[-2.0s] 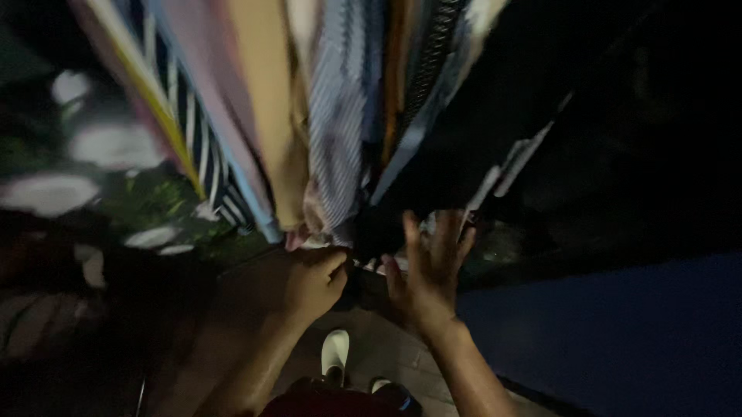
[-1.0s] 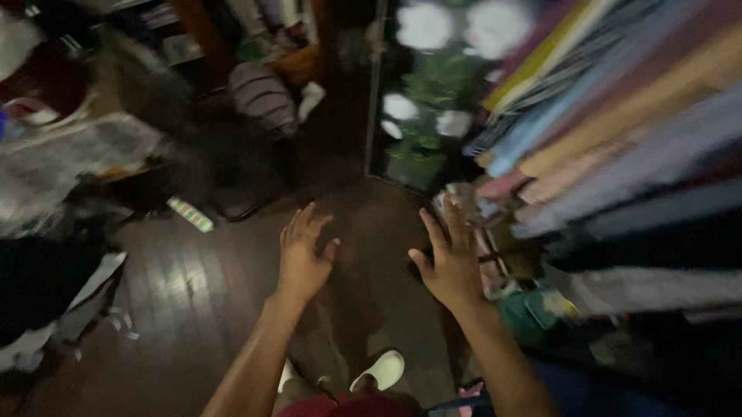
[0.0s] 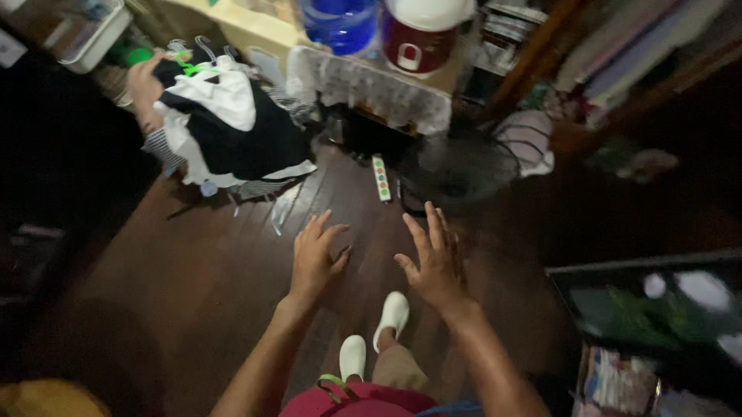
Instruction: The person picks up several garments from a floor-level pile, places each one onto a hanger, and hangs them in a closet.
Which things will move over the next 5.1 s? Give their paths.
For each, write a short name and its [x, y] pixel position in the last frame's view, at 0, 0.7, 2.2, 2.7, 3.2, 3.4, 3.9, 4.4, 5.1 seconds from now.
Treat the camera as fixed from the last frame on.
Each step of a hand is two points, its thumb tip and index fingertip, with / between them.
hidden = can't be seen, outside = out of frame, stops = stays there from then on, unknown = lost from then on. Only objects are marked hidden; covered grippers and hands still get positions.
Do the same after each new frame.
left hand: [347, 252]/[344, 226] [262, 172]/[247, 154] [161, 93]/[151, 79] [156, 47]/[145, 34] [148, 36]/[143, 24] [133, 32]/[128, 20] [136, 34]/[132, 23] [172, 44]/[166, 35] [171, 52]/[169, 43]
right hand: [396, 257]/[407, 214] [320, 156]/[309, 113] [202, 94]/[188, 54] [195, 52]/[180, 17] [186, 49]/[179, 16] [169, 51]/[165, 18] [170, 45]/[163, 13] [214, 34]/[202, 4] [224, 39]/[216, 14]

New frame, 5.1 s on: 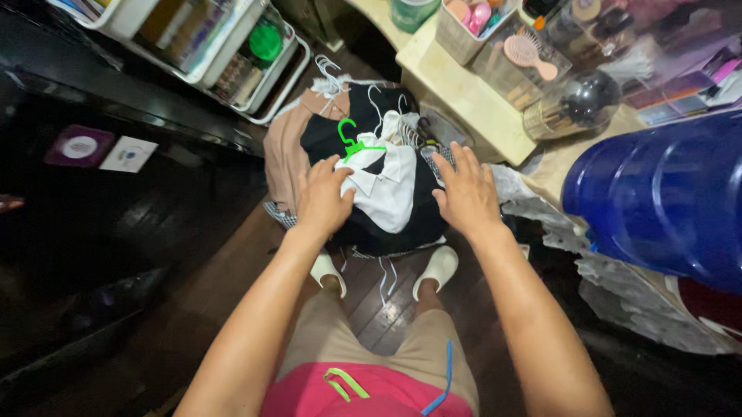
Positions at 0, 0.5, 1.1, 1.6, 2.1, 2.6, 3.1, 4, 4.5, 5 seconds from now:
black top with white collar: [383, 197] [383, 197] [378, 199] [401, 216] [387, 245] [408, 290] [369, 307] [354, 327] [295, 355] [277, 354]
green plastic hanger: [354, 147] [354, 147] [354, 147] [407, 184] [403, 235] [431, 308] [352, 315] [304, 385] outside outside
left hand: [353, 193]/[350, 174] [342, 187]/[334, 167] [340, 192]/[329, 172] [359, 210]/[361, 203] [338, 256]/[336, 251] [353, 337]/[352, 322] [269, 350]/[276, 336] outside/[199, 416] outside outside
right hand: [435, 194]/[436, 154] [425, 206]/[423, 169] [408, 202]/[402, 170] [419, 198]/[425, 169] [415, 250]/[424, 229] [451, 312]/[458, 304] [435, 359]/[423, 326] [396, 395]/[385, 371] outside outside

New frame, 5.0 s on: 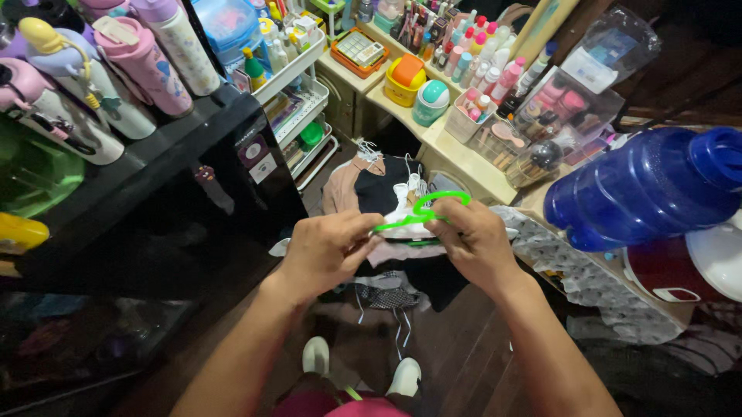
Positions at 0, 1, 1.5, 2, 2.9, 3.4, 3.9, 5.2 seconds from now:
black top with white collar: [406, 255] [395, 283] [383, 290] [441, 314] outside outside outside outside
green plastic hanger: [417, 217] [400, 249] [390, 253] [486, 303] [674, 385] outside outside outside
left hand: [382, 240]/[383, 221] [349, 248]/[357, 234] [328, 237]/[348, 235] [382, 275]/[389, 261] [553, 332]/[551, 301] [583, 341]/[584, 319] [619, 305]/[660, 276] outside
right hand: [428, 225]/[430, 214] [418, 265]/[408, 265] [423, 281]/[414, 269] [516, 327]/[518, 316] outside outside outside outside

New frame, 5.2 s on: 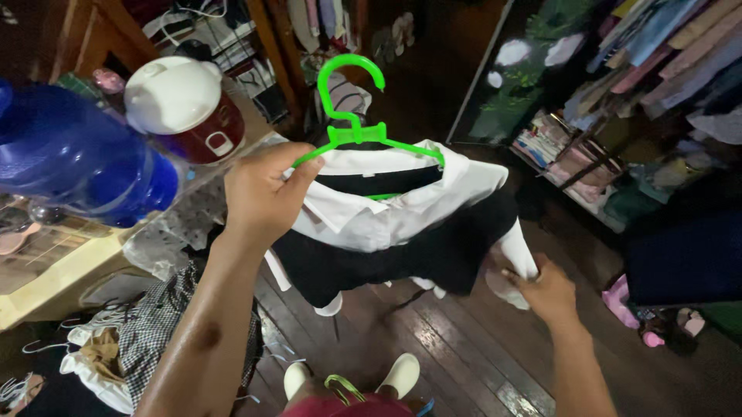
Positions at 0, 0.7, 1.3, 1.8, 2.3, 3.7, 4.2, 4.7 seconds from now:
black top with white collar: [388, 226] [457, 236] [480, 229] [529, 213] [591, 231] outside outside outside
green plastic hanger: [357, 134] [503, 166] [558, 148] [647, 139] outside outside outside outside
left hand: [319, 160]/[315, 151] [457, 167]/[455, 159] [477, 122]/[492, 90] [539, 114]/[550, 101] [657, 128]/[650, 122] outside outside outside
right hand: [504, 275]/[530, 261] [576, 250]/[591, 247] [601, 194]/[613, 187] [674, 199]/[686, 184] outside outside outside outside

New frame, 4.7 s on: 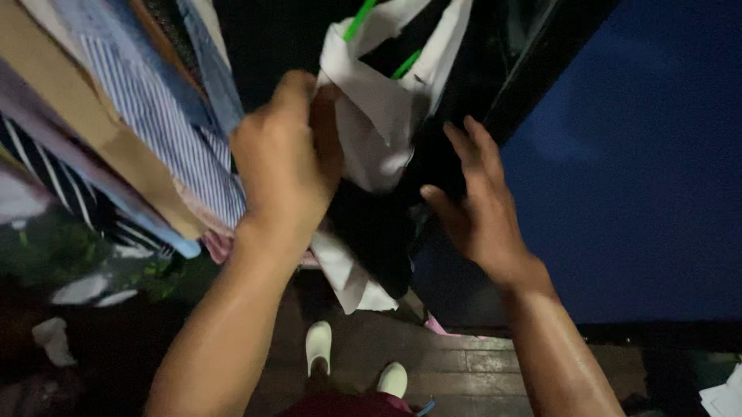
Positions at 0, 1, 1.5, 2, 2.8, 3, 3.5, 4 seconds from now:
black top with white collar: [377, 151] [400, 80] [411, 47] [331, 46] [388, 56] stops
right hand: [425, 191]/[447, 129] [382, 111]/[405, 42] [374, 109]/[396, 41] [369, 107]/[388, 36] [330, 160]/[343, 106] [334, 182]/[357, 126] [374, 246]/[386, 198] [320, 322]/[315, 278]

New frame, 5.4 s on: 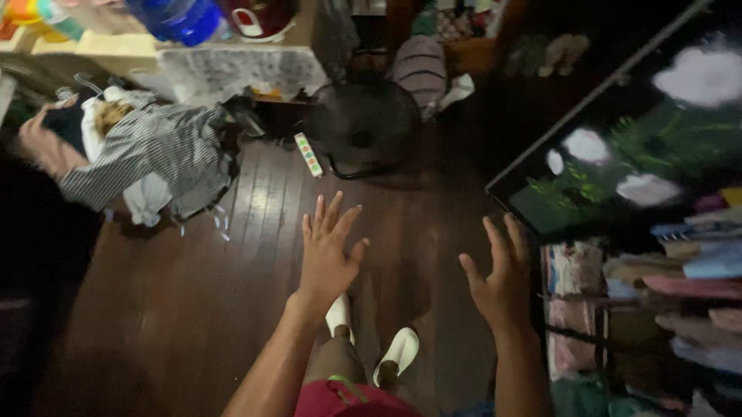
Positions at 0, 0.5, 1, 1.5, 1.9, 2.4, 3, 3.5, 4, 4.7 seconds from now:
left hand: [363, 242]/[358, 207] [294, 244]/[279, 209] [208, 236]/[194, 200] [162, 229]/[141, 199] [151, 202]/[129, 177] [121, 152]/[98, 132] [59, 120]/[40, 102] [36, 106]/[20, 92] [61, 84]/[50, 75] [54, 119]/[48, 110]
right hand: [461, 254]/[487, 217] [382, 232]/[396, 190] [291, 215]/[295, 172] [213, 211]/[212, 169] [184, 172]/[178, 133] [161, 120]/[142, 80] [98, 90]/[79, 51] [70, 76]/[55, 41] [74, 44]/[63, 17] [61, 95]/[78, 81]

